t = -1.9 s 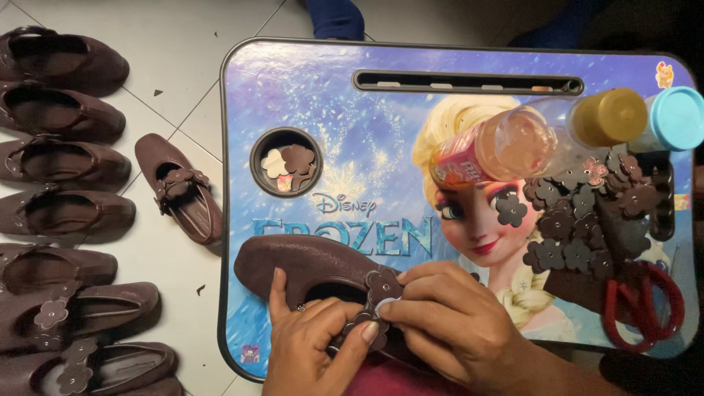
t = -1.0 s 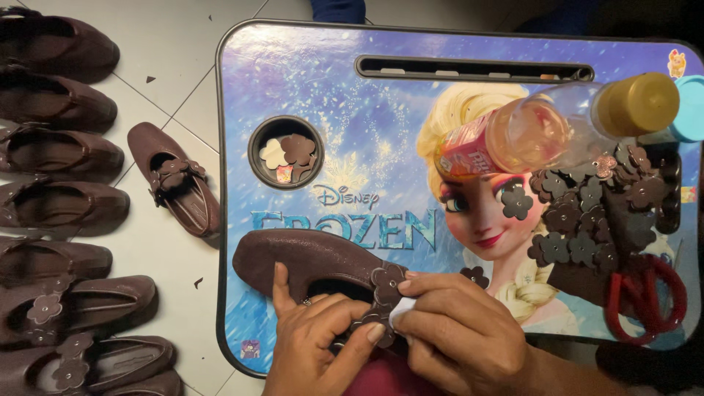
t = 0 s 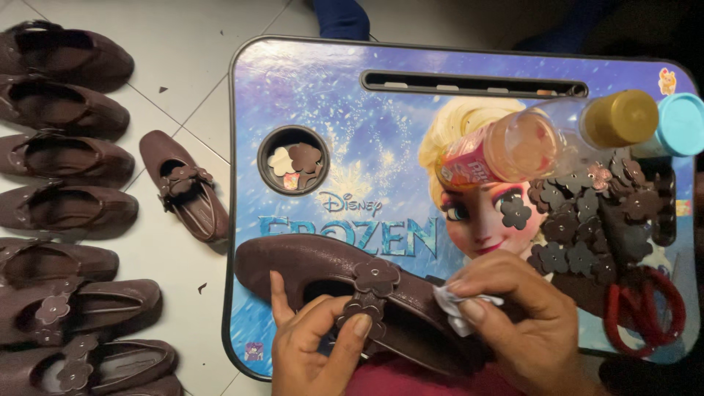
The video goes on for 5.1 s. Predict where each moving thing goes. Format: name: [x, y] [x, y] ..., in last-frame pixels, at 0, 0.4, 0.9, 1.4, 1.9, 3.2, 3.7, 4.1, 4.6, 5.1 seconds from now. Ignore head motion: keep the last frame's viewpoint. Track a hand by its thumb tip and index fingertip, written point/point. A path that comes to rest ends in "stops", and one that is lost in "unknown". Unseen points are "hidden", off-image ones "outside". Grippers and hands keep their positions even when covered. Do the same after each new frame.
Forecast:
brown shoe with flower strap: [361, 297] [356, 290] [354, 289] [353, 289] [351, 288] [341, 263] [340, 264] [341, 266] stops
small white cloth: [456, 305] [405, 305] [424, 314] [417, 323] [415, 315] [374, 258] [357, 256] [354, 266] [367, 276] [359, 282]
left hand: [364, 318]/[366, 309] [379, 315]/[371, 301] [369, 311]/[364, 299] [368, 312]/[364, 297] [363, 307]/[366, 299] [327, 315]/[314, 278] [322, 272]/[341, 256] [337, 281]/[348, 267] [340, 283]/[352, 270] [342, 282]/[353, 273]
right hand: [463, 301]/[458, 285] [420, 315]/[415, 297] [399, 312]/[405, 296] [394, 327]/[396, 315] [398, 317]/[401, 304] [387, 272]/[386, 254] [369, 267]/[368, 251] [370, 282]/[364, 265] [380, 291]/[375, 275] [371, 311]/[365, 289]

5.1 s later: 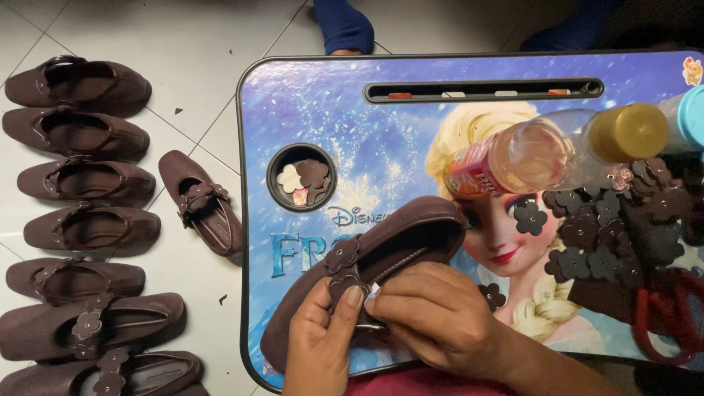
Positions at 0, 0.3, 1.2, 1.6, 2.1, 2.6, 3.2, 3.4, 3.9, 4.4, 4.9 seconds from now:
brown shoe with flower strap: [359, 277] [361, 275] [345, 256] [354, 261] [371, 267] [373, 268] [372, 279] [373, 279] [365, 282] stops
small white cloth: [372, 294] [385, 274] [524, 223] [627, 185] [663, 171] [664, 199] [439, 283] [414, 273] [389, 278] [399, 281] [395, 280]
plastic bottle with gold cap: [542, 155] [542, 155] [542, 155] [531, 163] [596, 173] [517, 173] [502, 179] stops
left hand: [356, 292]/[367, 282] [362, 295]/[371, 285] [359, 294]/[348, 241] [380, 324]/[399, 306] [345, 285]/[333, 257] [366, 295]/[361, 279] [382, 292]/[372, 293] [384, 288]/[374, 289] [375, 300]/[371, 296] [373, 300]/[370, 294] [370, 292]/[369, 288]
right hand: [385, 322]/[378, 301] [399, 296]/[393, 278] [619, 146]/[650, 122] [562, 156]/[619, 118] outside/[692, 109] [588, 184]/[644, 160] [449, 290]/[445, 268] [426, 283]/[421, 264] [404, 300]/[397, 280] [414, 305]/[408, 288] [406, 306]/[401, 292]

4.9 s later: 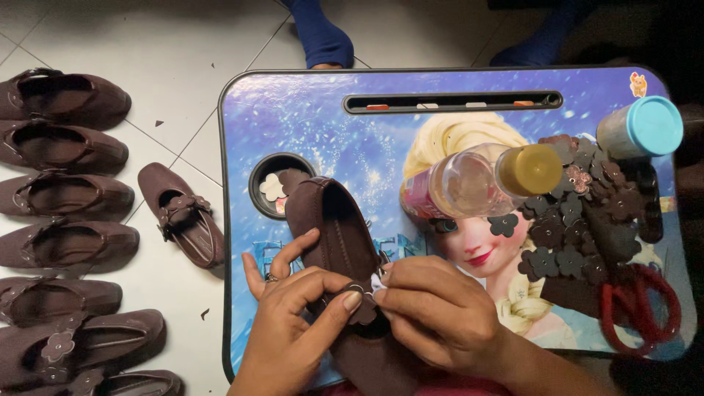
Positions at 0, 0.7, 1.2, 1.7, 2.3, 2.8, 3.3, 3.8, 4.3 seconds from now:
brown shoe with flower strap: [350, 286] [317, 279] [315, 280] [313, 276] [316, 281] [272, 304] [310, 303] stops
small white cloth: [377, 284] [358, 298] [347, 301] [345, 309] [349, 340] [393, 382] [357, 336] [343, 317] [339, 318]
left hand: [354, 297]/[353, 294] [334, 321]/[323, 307] [326, 312]/[323, 305] [316, 308]/[316, 302] [321, 330]/[311, 310] [284, 347]/[263, 332] [332, 337]/[320, 306] [324, 327]/[304, 296] [325, 327]/[304, 296]
right hand: [388, 310]/[383, 295] [375, 310]/[364, 290] [352, 319]/[348, 299] [351, 336]/[347, 320] [370, 334]/[367, 321] [412, 365]/[405, 358] [369, 329]/[365, 320] [355, 316]/[352, 302] [352, 331]/[347, 316]

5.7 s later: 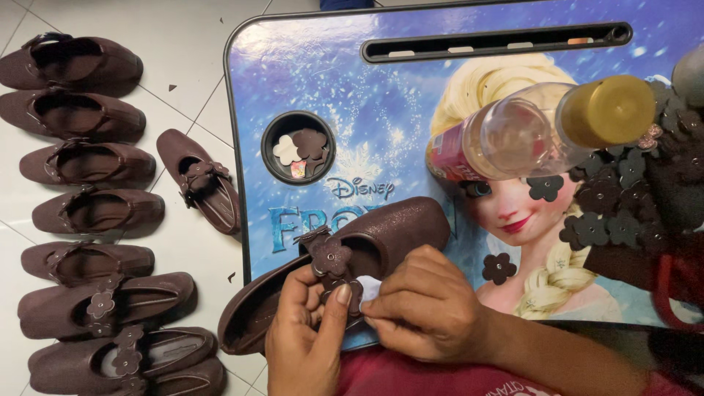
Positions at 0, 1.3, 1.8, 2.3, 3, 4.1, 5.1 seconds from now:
brown shoe with flower strap: [333, 272] [334, 272] [333, 271] [334, 276] [342, 300] [340, 266] [346, 259]
small white cloth: [368, 289] [370, 279] [364, 281] [381, 299] [371, 306] [434, 260] [383, 323]
left hand: [345, 290]/[332, 266] [347, 293]/[337, 270] [350, 296]/[337, 269] [350, 312]/[339, 278] [370, 339]/[354, 325] [320, 303]/[309, 281] [347, 308]/[339, 280]
right hand: [373, 318]/[371, 307] [374, 294]/[378, 281] [374, 295]/[374, 280] [401, 309]/[398, 299] [380, 304]/[383, 290] [438, 251]/[443, 230] [388, 325]/[382, 313]

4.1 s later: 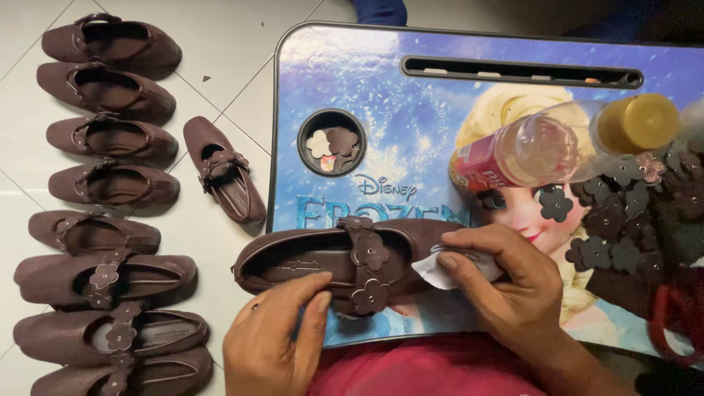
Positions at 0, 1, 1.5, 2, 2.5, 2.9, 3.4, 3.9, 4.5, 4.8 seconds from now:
brown shoe with flower strap: [352, 262] [355, 258] [362, 275] [361, 278] [366, 281] [366, 283] [395, 269] [387, 261] [408, 265] [470, 238]
small white cloth: [442, 267] [386, 323] [410, 298] [388, 296] [376, 292] [410, 306] [673, 218] [581, 201] outside [703, 103]
plastic bottle with gold cap: [548, 146] [548, 146] [548, 146] [548, 146] [548, 146] [548, 146] [548, 146] [533, 153] [655, 139] [593, 99]
left hand: [329, 294]/[320, 273] [350, 307]/[347, 277] [364, 339]/[334, 282] [360, 314]/[346, 295] [370, 318]/[357, 302] [375, 321]/[363, 301] [397, 284]/[387, 257] [374, 277]/[361, 244] [403, 277]/[387, 253] [472, 248]/[445, 229]
right hand: [446, 259]/[454, 239] [390, 326]/[386, 313] [427, 303]/[419, 283] [398, 297]/[389, 282] [399, 307]/[383, 287] [427, 319]/[413, 300] [666, 217]/[697, 201] [529, 180]/[585, 137] outside [653, 73]/outside

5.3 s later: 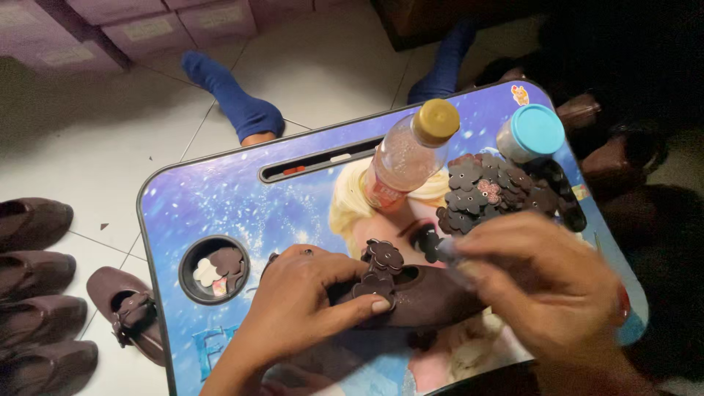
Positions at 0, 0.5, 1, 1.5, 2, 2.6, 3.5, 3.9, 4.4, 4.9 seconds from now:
brown shoe with flower strap: [380, 291] [378, 294] [380, 294] [382, 293] [380, 291] [377, 293] [378, 298] [354, 325] [342, 323] [342, 322]
small white cloth: [451, 255] [395, 285] [400, 288] [408, 291] [419, 309] [430, 312] [463, 312] [384, 357] [380, 343] [353, 340]
left hand: [381, 307]/[368, 279] [380, 309]/[369, 280] [391, 313]/[375, 292] [389, 308]/[374, 291] [381, 298]/[372, 280] [381, 298]/[368, 290] [366, 316]/[354, 300] [357, 366]/[344, 338] [331, 351]/[338, 344] [336, 351]/[339, 347]
right hand: [464, 262]/[460, 239] [407, 297]/[401, 277] [409, 292]/[402, 274] [421, 291]/[416, 276] [432, 312]/[428, 300] [409, 309]/[409, 294] [480, 304]/[484, 284] [403, 355]/[398, 339] [374, 340]/[372, 329] [370, 363]/[363, 333]

